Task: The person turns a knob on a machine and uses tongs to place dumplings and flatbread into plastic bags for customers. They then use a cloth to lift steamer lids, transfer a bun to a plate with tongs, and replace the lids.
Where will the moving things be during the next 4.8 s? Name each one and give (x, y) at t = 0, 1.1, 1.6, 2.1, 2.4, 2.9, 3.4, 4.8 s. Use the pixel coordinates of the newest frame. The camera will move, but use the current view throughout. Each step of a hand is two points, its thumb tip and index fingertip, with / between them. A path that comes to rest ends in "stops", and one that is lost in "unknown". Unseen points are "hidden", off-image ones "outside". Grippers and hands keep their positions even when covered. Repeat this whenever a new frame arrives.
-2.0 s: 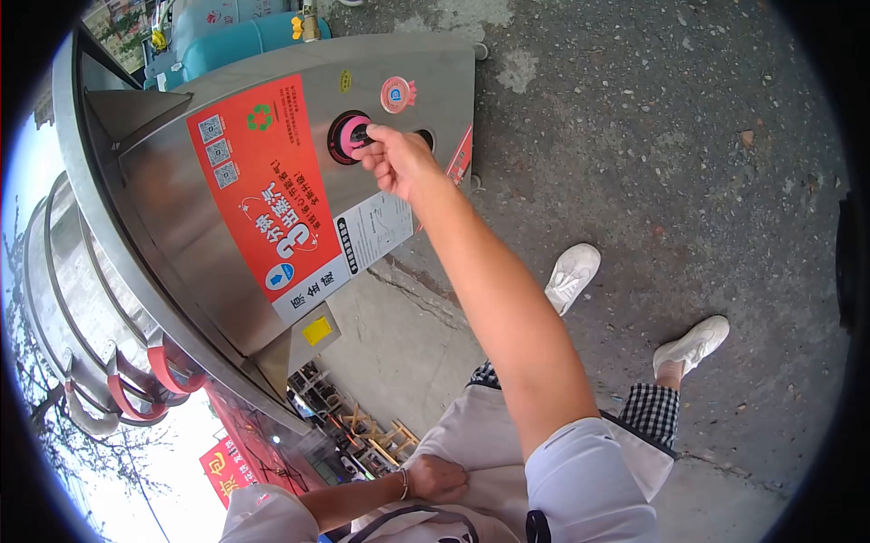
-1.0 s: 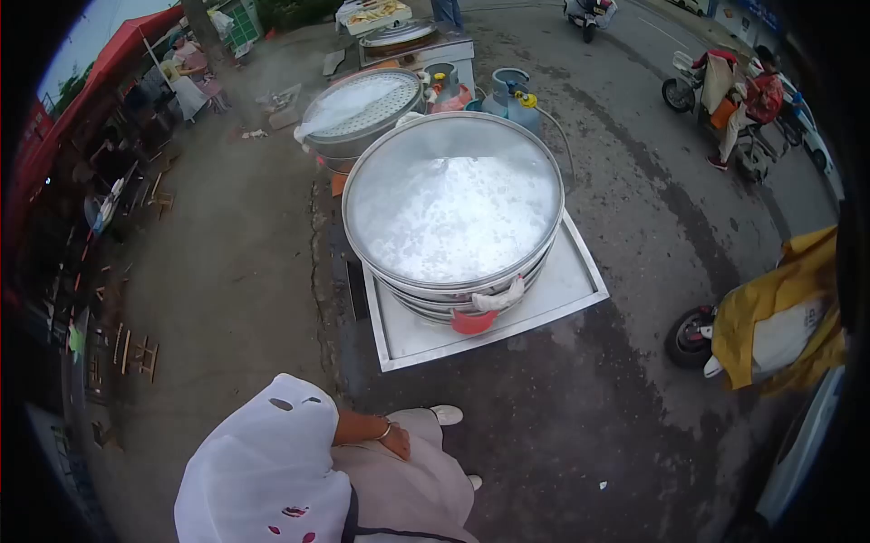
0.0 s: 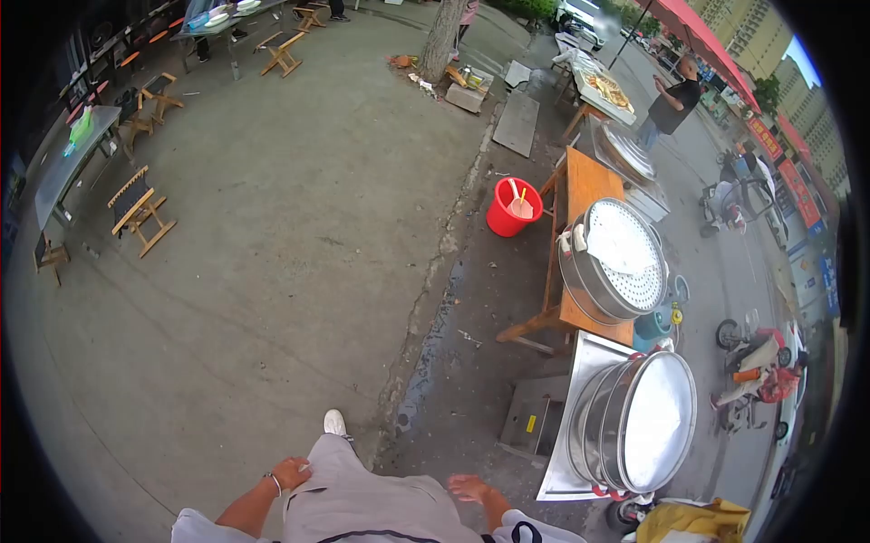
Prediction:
metal tongs: hidden hidden hidden hidden hidden hidden (589, 60) (619, 90)
left hand: (310, 472)/(307, 465) (396, 102)/(394, 105) (445, 69)/(443, 70) (494, 52)/(493, 53) (537, 52)/(537, 54) (572, 52)/(572, 52) (587, 61)/(586, 57) (602, 72)/(604, 73)
right hand: (451, 485)/(446, 481) (516, 170)/(513, 172) (532, 115)/(531, 115) (556, 83)/(556, 85) (572, 85)/(571, 86) (589, 70)/(588, 72) (595, 68)/(594, 71) (617, 89)/(618, 93)

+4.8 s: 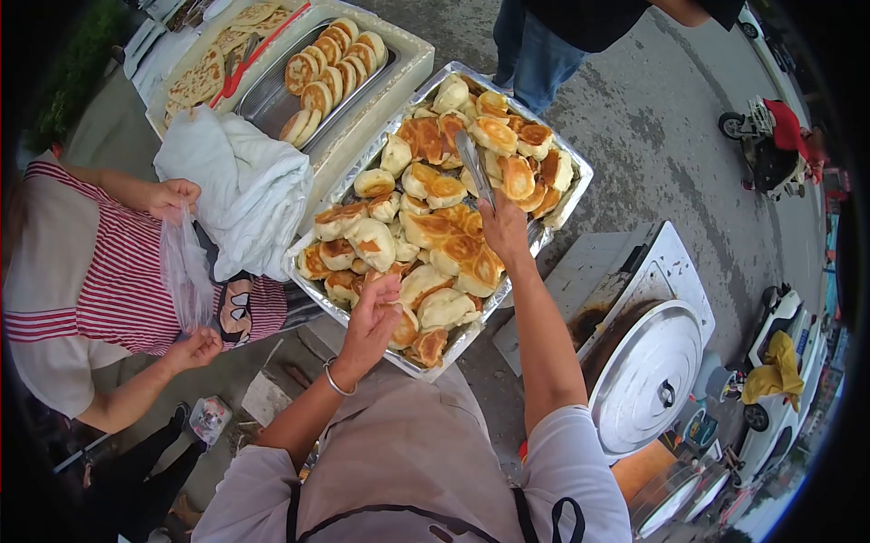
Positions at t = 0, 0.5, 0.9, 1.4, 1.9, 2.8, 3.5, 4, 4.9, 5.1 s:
metal tongs: (474, 168) (471, 164) (491, 198) (537, 211) (470, 143) (475, 135) (451, 121) (383, 176) (482, 140) (473, 139)
clear plastic bag: (186, 271) (186, 271) (186, 271) (186, 271) (186, 271) (186, 271) (186, 271) (281, 271) (296, 246) (293, 239)
round browned dumpling: hidden hidden hidden hidden (367, 180) (367, 180) (367, 180) (365, 182) (302, 253) (293, 242)
left hand: (399, 310)/(396, 277) (386, 306)/(384, 281) (383, 312)/(384, 291) (380, 310)/(382, 288) (364, 302)/(367, 286) (364, 303)/(366, 287) (341, 303)/(344, 283) (233, 289)/(218, 277) (233, 262)/(239, 263) (229, 261)/(235, 262)
right hand: (481, 200)/(494, 201) (480, 195)/(490, 189) (505, 235)/(516, 218) (556, 247)/(565, 229) (502, 147)/(509, 138) (497, 141)/(517, 140) (480, 132)/(494, 125) (403, 174)/(415, 165) (512, 153)/(530, 167) (499, 144)/(515, 154)

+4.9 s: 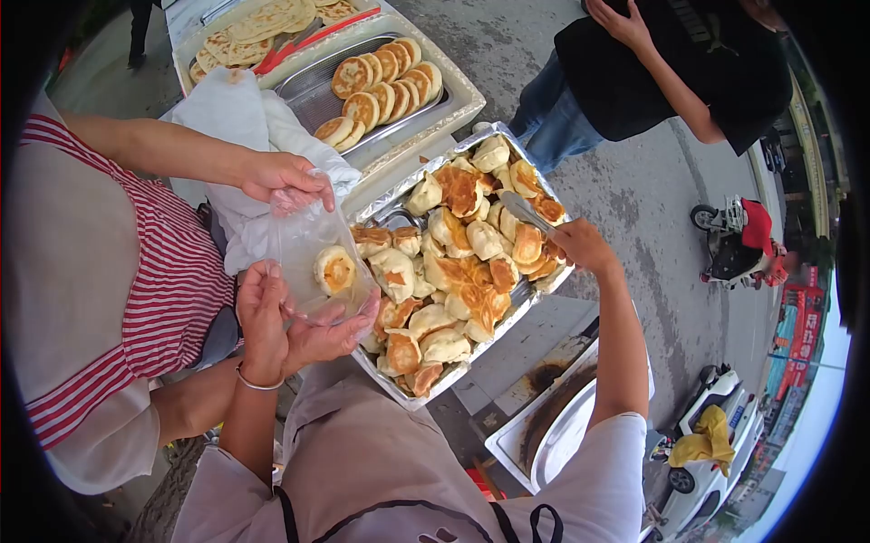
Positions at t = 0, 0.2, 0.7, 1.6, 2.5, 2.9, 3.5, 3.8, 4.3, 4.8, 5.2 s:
metal tongs: (527, 214) (510, 205) (517, 205) hidden (520, 223) (473, 212) (500, 207) (511, 206) (525, 204) (493, 220) (537, 256)
clear plastic bag: (319, 258) (318, 244) (313, 237) (300, 238) (298, 240) (299, 234) (295, 226) (293, 227) (297, 213) (338, 208) (351, 197)
round browned dumpling: (334, 270) (329, 257) (326, 255) (316, 257) (318, 255) (311, 244) (309, 235) (307, 242) (305, 236) (331, 226) hidden
pale fried dumpling: hidden hidden hidden hidden hidden (298, 265) (306, 244) (307, 243) (311, 232) (340, 229) (369, 231)
plump fried dumpling: hidden hidden hidden hidden hidden hidden hidden hidden (512, 226) (425, 216) (329, 219)
left hand: (275, 267)/(280, 270) (273, 265)/(277, 267) (275, 260)/(277, 262) (266, 263)/(266, 263) (267, 255)/(273, 252) (261, 251)/(268, 246) (251, 256)/(257, 252) (247, 258)/(253, 256) (250, 245)/(257, 243) (290, 227)/(296, 222) (291, 213)/(294, 208)
right hand: (551, 234)/(559, 248) (532, 218)/(540, 229) (535, 220)/(545, 221) (511, 209)/(532, 223) (539, 256)/(541, 247) (508, 247)/(511, 224) (508, 180)/(508, 180) (495, 187)/(498, 187) (559, 212)/(550, 199) (543, 238)/(532, 209) (560, 296)/(567, 269)

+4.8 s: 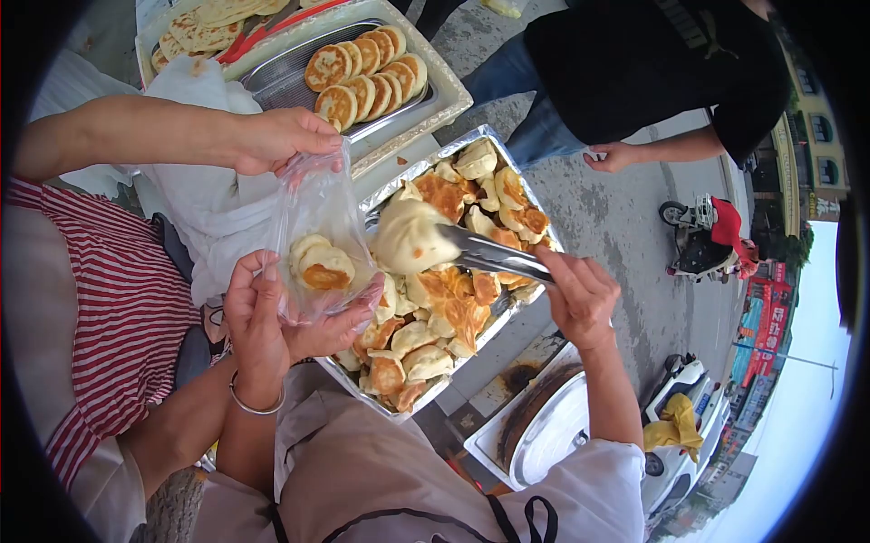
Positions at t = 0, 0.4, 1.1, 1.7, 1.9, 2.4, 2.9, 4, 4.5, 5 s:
metal tongs: (496, 255) (531, 282) (474, 362) (474, 359) (472, 367) (484, 358) (474, 351) (470, 329) (450, 302) (375, 239)
clear plastic bag: (322, 242) (336, 227) (387, 252) (387, 252) (387, 252) (387, 252) (387, 252) (360, 234) (356, 221) (357, 198)
pale fried dumpling: (326, 269) (358, 266) hidden hidden hidden hidden hidden hidden hidden hidden
plump fried dumpling: (412, 235) (309, 249) (363, 247) (363, 247) (363, 247) (363, 247) (363, 247) (343, 226) (341, 211) (347, 210)
row of stuck-together dumplings: hidden (471, 319) (471, 319) (471, 319) (471, 319) (471, 319) (471, 319) (454, 295) (442, 269) (388, 216)
left hand: (268, 270)/(274, 259) (267, 251)/(269, 242) (348, 427)/(340, 415) (341, 439)/(338, 431) (327, 438)/(325, 430) (337, 434)/(334, 427) (364, 434)/(362, 427) (352, 190)/(345, 142) (382, 136)/(380, 152) (378, 118)/(385, 127)
right hand: (548, 276)/(542, 249) (553, 323)/(560, 296) (483, 393)/(501, 368) (479, 389)/(498, 365) (478, 396)/(498, 375) (490, 380)/(508, 359) (477, 382)/(499, 360) (487, 363)/(495, 347) (415, 355)/(424, 335) (367, 284)/(389, 272)

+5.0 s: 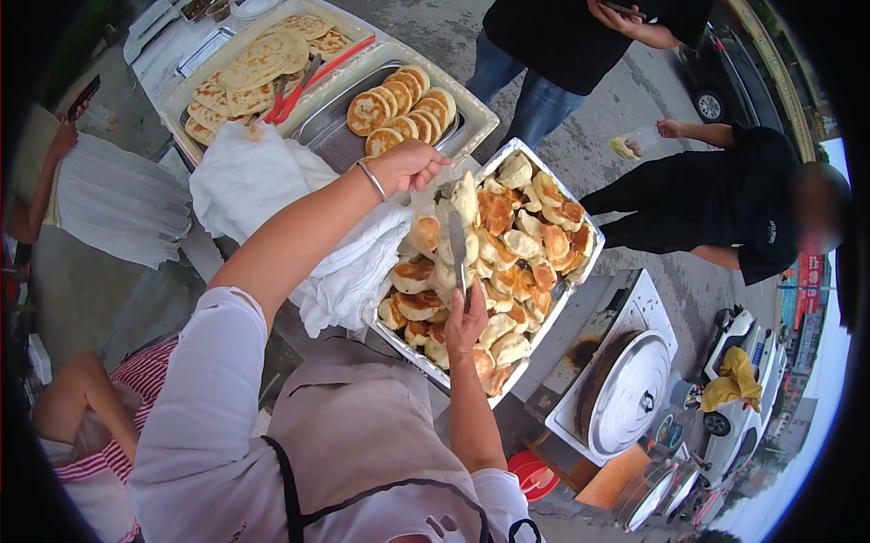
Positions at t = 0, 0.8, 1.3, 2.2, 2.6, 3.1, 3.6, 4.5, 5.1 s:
metal tongs: (458, 254) (519, 236) (565, 246) (519, 295) (494, 322) (486, 325) (359, 258) (468, 74) (611, 323)
clear plastic bag: (435, 224) (451, 225) (471, 229) (357, 250) (361, 251) (348, 251) (343, 250) (353, 254) (560, 278)
row of stuck-together dumplings: (458, 233) (453, 233) (471, 229) (347, 244) (348, 247) (335, 248) (358, 230) (359, 254) hidden
golden fried dumpling: hidden hidden hidden (469, 309) (469, 309) (461, 306) (318, 235) (320, 219) hidden
left hand: (444, 159)/(450, 165) (475, 150)/(479, 156) (487, 148)/(490, 154) (263, 257)/(279, 226) (269, 266)/(284, 235) (266, 272)/(280, 239) (271, 275)/(283, 233) (299, 182)/(331, 177) (594, 180)/(592, 197)
right hand: (459, 291)/(473, 278) (487, 272)/(500, 283) (519, 262)/(529, 260) (530, 326)/(544, 308) (510, 344)/(525, 332) (507, 339)/(511, 329) (426, 262)/(428, 236) (368, 178)/(385, 163) (577, 353)/(577, 345)

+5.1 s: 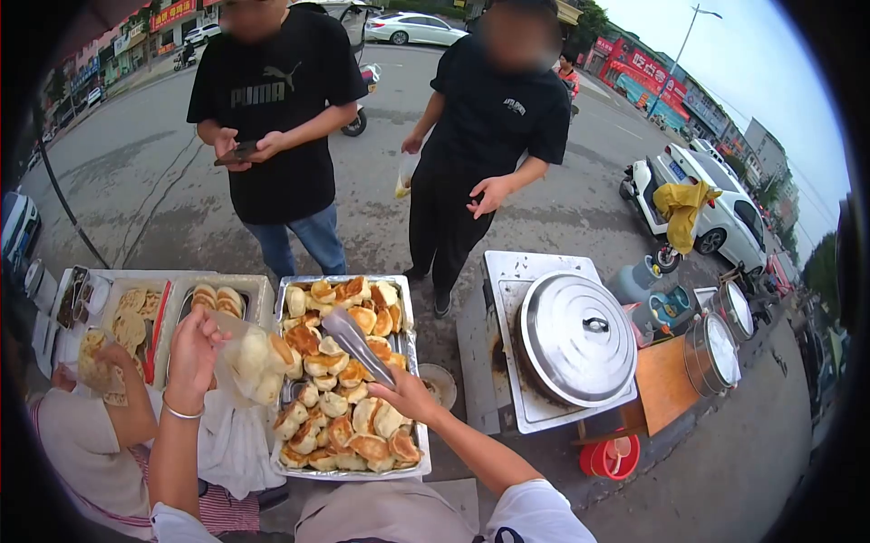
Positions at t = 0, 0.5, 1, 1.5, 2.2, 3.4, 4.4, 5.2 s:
metal tongs: (359, 348) (472, 412) (476, 419) (402, 325) (246, 394) (204, 427) (204, 427) hidden
clear plastic bag: (253, 361) (239, 298) (234, 288) (258, 221) (233, 210) stops
left hand: (196, 306)/(205, 313) (219, 233)/(223, 242) (222, 222)/(222, 235) (251, 206)/(251, 203) (250, 427)/(243, 426) (276, 431)/(259, 394) (281, 401)/(279, 368) (366, 452)/(375, 441)
right hand: (369, 387)/(382, 379) (478, 434)/(481, 442) (481, 444)/(485, 444) (412, 360)/(415, 344) (325, 460)/(318, 433) outside/(416, 540) outside outside

